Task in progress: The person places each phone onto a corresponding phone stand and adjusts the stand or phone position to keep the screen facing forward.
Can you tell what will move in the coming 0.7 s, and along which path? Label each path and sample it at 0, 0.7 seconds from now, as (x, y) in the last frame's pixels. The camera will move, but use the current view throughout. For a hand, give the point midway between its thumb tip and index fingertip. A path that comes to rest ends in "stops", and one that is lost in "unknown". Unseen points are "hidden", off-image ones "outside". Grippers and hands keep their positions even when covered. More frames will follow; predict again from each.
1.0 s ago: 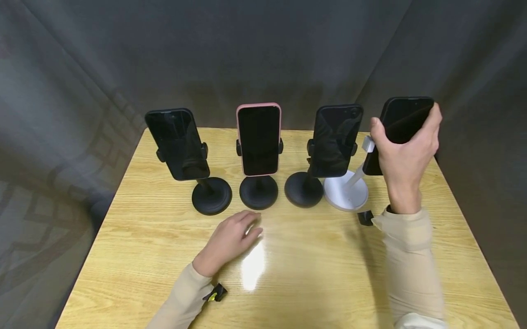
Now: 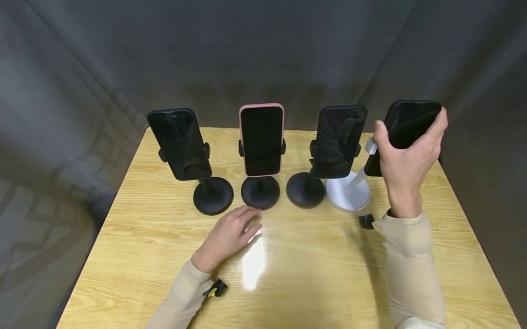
right hand: (414, 109) (411, 131)

